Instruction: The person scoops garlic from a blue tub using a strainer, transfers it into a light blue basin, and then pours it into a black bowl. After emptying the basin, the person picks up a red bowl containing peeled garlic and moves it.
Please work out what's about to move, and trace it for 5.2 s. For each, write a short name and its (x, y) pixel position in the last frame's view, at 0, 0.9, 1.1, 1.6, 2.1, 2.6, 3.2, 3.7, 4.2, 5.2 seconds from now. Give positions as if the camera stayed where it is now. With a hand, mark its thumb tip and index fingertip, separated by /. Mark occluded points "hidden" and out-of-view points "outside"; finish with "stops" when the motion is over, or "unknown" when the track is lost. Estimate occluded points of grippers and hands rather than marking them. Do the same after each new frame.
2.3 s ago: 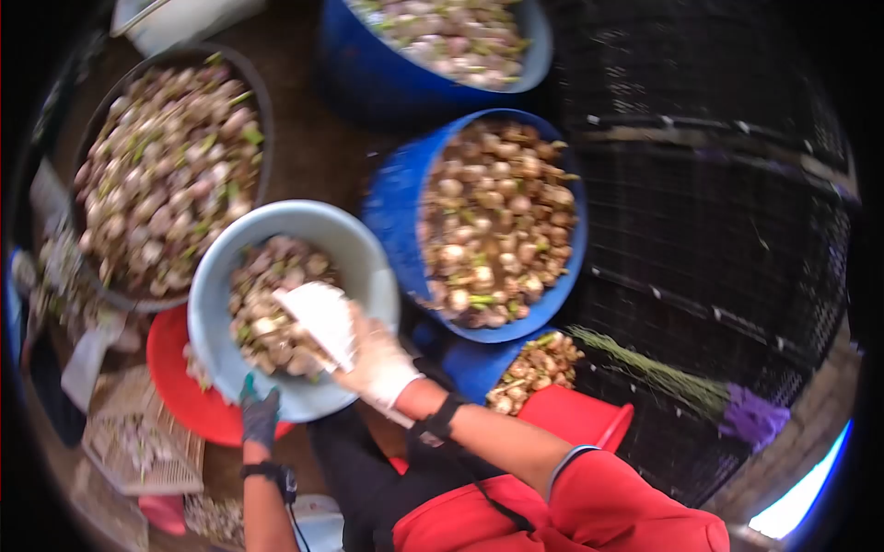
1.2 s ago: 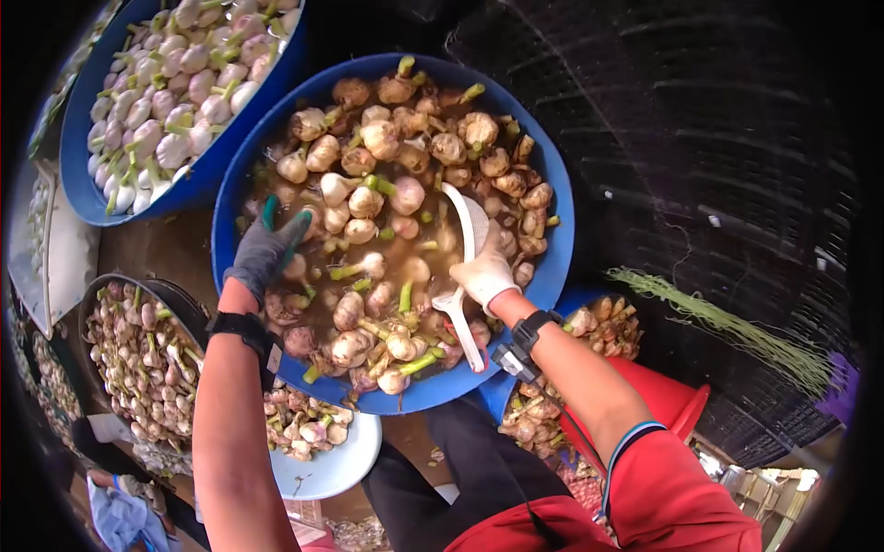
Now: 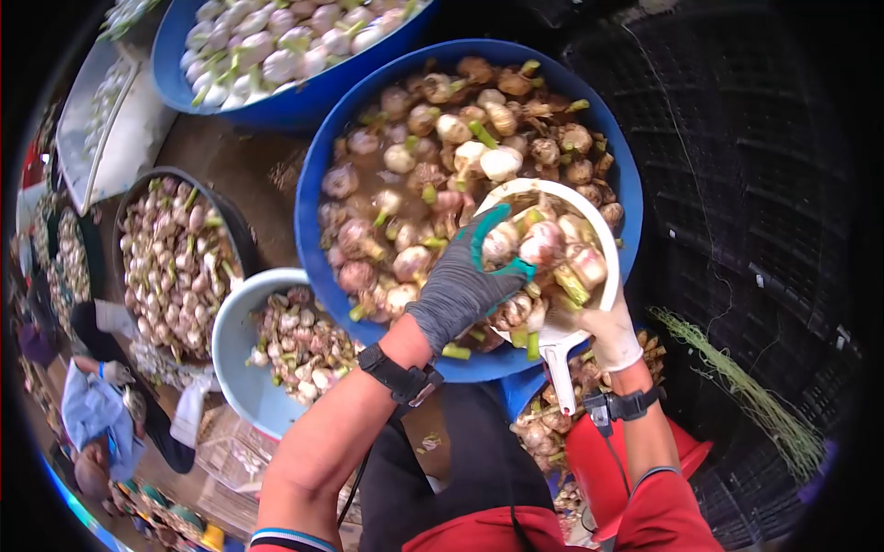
white plastic strainer: (555, 259) (258, 402) (236, 398) (602, 258) (568, 222) (538, 222) (560, 240) (345, 414) (247, 412) (572, 231)
light blue basin: (290, 352) (308, 354) (300, 358) (305, 366) (305, 366) (305, 366) (305, 366) (305, 366) (314, 347) (328, 377)
left hand: (525, 272)/(503, 207) (290, 442)/(274, 425) (283, 432)/(271, 412) (303, 263)/(294, 219) (470, 120)/(441, 77) (480, 204)/(464, 148) (517, 276)/(474, 185) (332, 464)/(272, 394) (317, 443)/(302, 425) (393, 199)/(362, 156)
right hand: (579, 318)/(590, 247) (290, 435)/(269, 390) (266, 445)/(262, 385) (608, 268)/(654, 262) (559, 232)/(591, 211) (540, 226)/(552, 194) (578, 279)/(584, 214) (368, 469)/(370, 394) (280, 440)/(253, 402) (561, 246)/(605, 215)

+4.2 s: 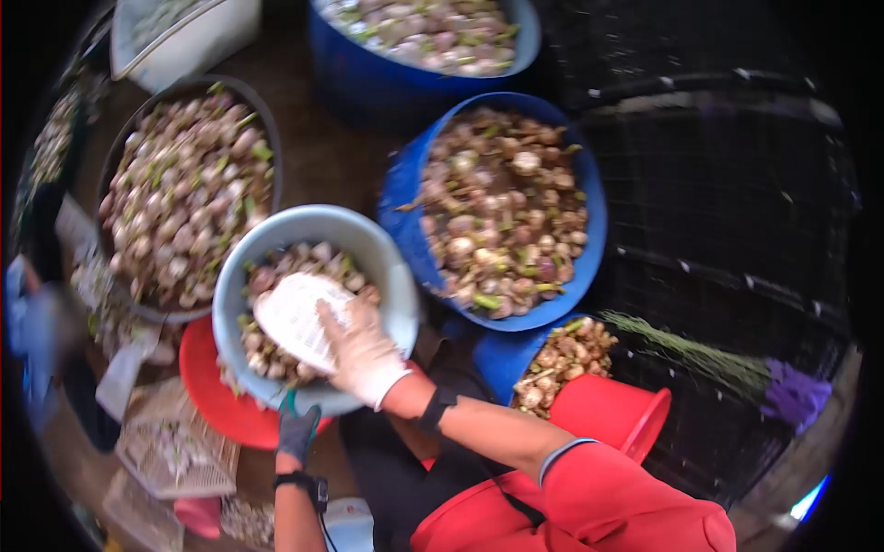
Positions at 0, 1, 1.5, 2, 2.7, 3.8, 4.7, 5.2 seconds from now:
white plastic strainer: (304, 317) (567, 232) (549, 233) (544, 227) (577, 222) (438, 240) (514, 234) (530, 228)
light blue basin: (316, 310) (364, 319) (364, 319) (364, 319) (364, 319) (319, 310) stops
left hand: (315, 409)/(292, 392) (470, 177)/(447, 143) (506, 183)/(477, 160) (522, 220)/(497, 186) (575, 226)/(564, 179) (321, 355)/(287, 336) (481, 186)/(443, 164) (511, 229)/(486, 196)
right hand: (333, 360)/(324, 300) (562, 238)/(585, 227) (546, 239)/(561, 229) (545, 241)/(555, 219) (588, 248)/(595, 218) (449, 303)/(478, 233) (512, 232)/(527, 229) (529, 234)/(531, 217)

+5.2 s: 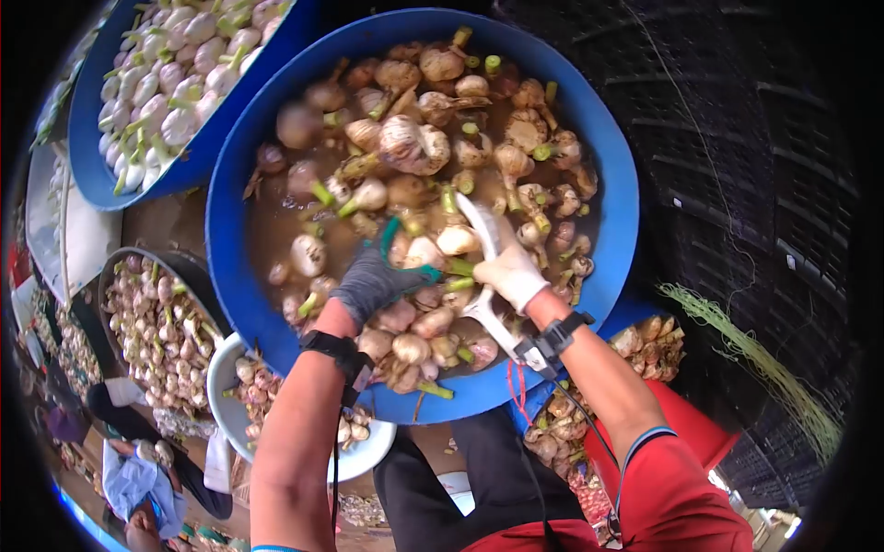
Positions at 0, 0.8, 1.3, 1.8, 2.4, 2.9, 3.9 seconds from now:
white plastic strainer: (481, 246) (313, 508) (261, 493) (261, 500) (536, 241) (491, 205) (500, 254)
light blue basin: (297, 411) (297, 411) (301, 394) (298, 410) (306, 418) stops
left hand: (434, 280)/(392, 221) (353, 549)/(287, 498) (328, 484)/(304, 469) (289, 477)/(269, 464) (327, 232)/(291, 182) (400, 211)/(368, 148) (460, 325)/(411, 241)
right hand: (476, 267)/(484, 216) (357, 548)/(330, 505) (295, 508)/(259, 490) (308, 522)/(261, 492) (520, 281)/(590, 223) (484, 218)/(526, 181) (530, 315)/(536, 233)

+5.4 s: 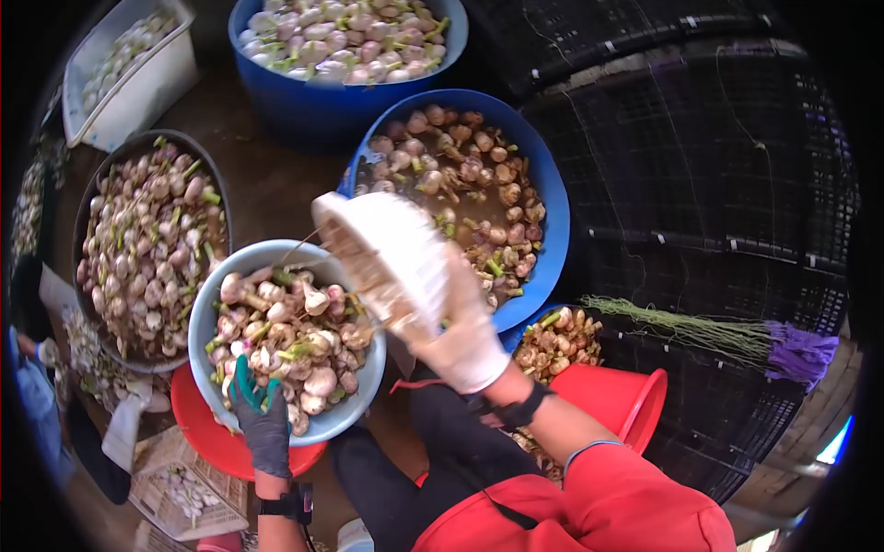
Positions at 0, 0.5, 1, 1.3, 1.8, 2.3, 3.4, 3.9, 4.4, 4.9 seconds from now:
white plastic strainer: (387, 262) (517, 221) (475, 218) (474, 212) (497, 199) (467, 221) (225, 394) (264, 209) (290, 218) (285, 212)
left hand: (277, 387)/(241, 358) (432, 206)/(411, 179) (441, 232)/(432, 188) (444, 231)/(416, 194) (481, 228)/(445, 185) (446, 284)/(380, 219) (280, 425)/(259, 426) (288, 423)/(278, 427) (288, 423)/(274, 424) (278, 428)/(278, 431)
right hand: (402, 324)/(441, 242) (512, 231)/(536, 217) (480, 223)/(490, 206) (481, 220)/(479, 205) (516, 216)/(514, 183) (513, 258)/(500, 181) (276, 414)/(234, 367) (289, 225)/(288, 224) (309, 252)/(302, 256) (313, 240)/(312, 250)

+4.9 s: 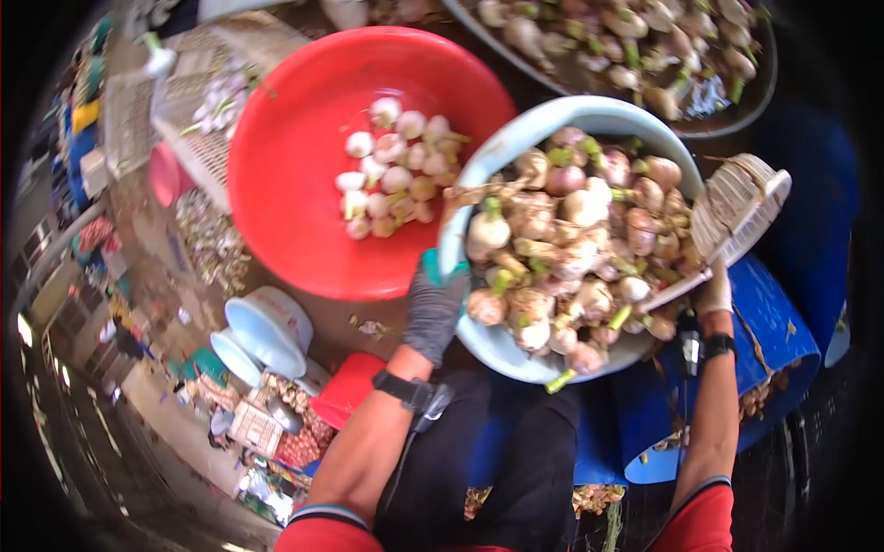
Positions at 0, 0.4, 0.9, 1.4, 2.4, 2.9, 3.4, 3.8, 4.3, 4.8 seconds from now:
white plastic strainer: (739, 211) (761, 205) (697, 258) (214, 315) (131, 273) (183, 230) (217, 191) (186, 259) (177, 354) (194, 421)
light blue basin: (569, 241) (559, 263) (472, 361) (303, 381) (196, 357) (216, 303) (242, 254) (226, 262) stops
left hand: (464, 270)/(452, 264) (418, 327)/(410, 317) (367, 417)/(367, 412) (286, 423)/(288, 418) (206, 403)/(210, 404) (222, 342)/(226, 334) (254, 308)/(260, 305) (212, 321)/(220, 313) (200, 351)/(211, 344) (207, 387)/(216, 378)
right hand: (712, 253)/(695, 245) (727, 270)/(718, 255) (661, 349)/(651, 340) (248, 364)/(266, 354) (141, 303)/(153, 294) (187, 262)/(195, 254) (225, 211)/(234, 206) (192, 260)/(205, 258) (191, 381)/(208, 375) (220, 462)/(237, 437)

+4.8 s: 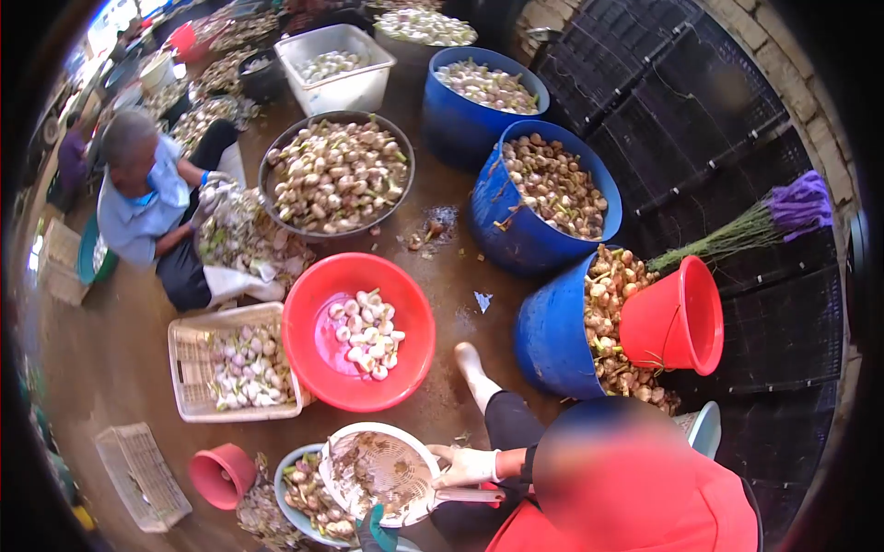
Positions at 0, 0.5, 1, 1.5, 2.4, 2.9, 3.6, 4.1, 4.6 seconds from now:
white plastic strainer: (380, 473) (517, 242) (602, 195) (590, 211) (567, 215) (563, 204) (582, 186) (569, 143) (444, 98)
bunch of garlic bulbs: hidden hidden hidden hidden hidden (552, 185) (568, 175) (545, 132) (426, 96)
left hand: (381, 514)/(382, 503) (474, 303)/(474, 300) (525, 171)/(520, 178) (529, 149)/(522, 147) (552, 175)/(542, 174) (549, 176)/(547, 169) (565, 173)/(559, 164) (546, 135)/(535, 121) (427, 104)/(411, 93)
right hand: (433, 485)/(422, 450) (555, 270)/(541, 256) (605, 200)/(617, 203) (578, 208)/(602, 221) (560, 211)/(576, 223) (561, 204)/(574, 214) (582, 191)/(592, 186) (573, 151)/(578, 145) (451, 109)/(453, 92)

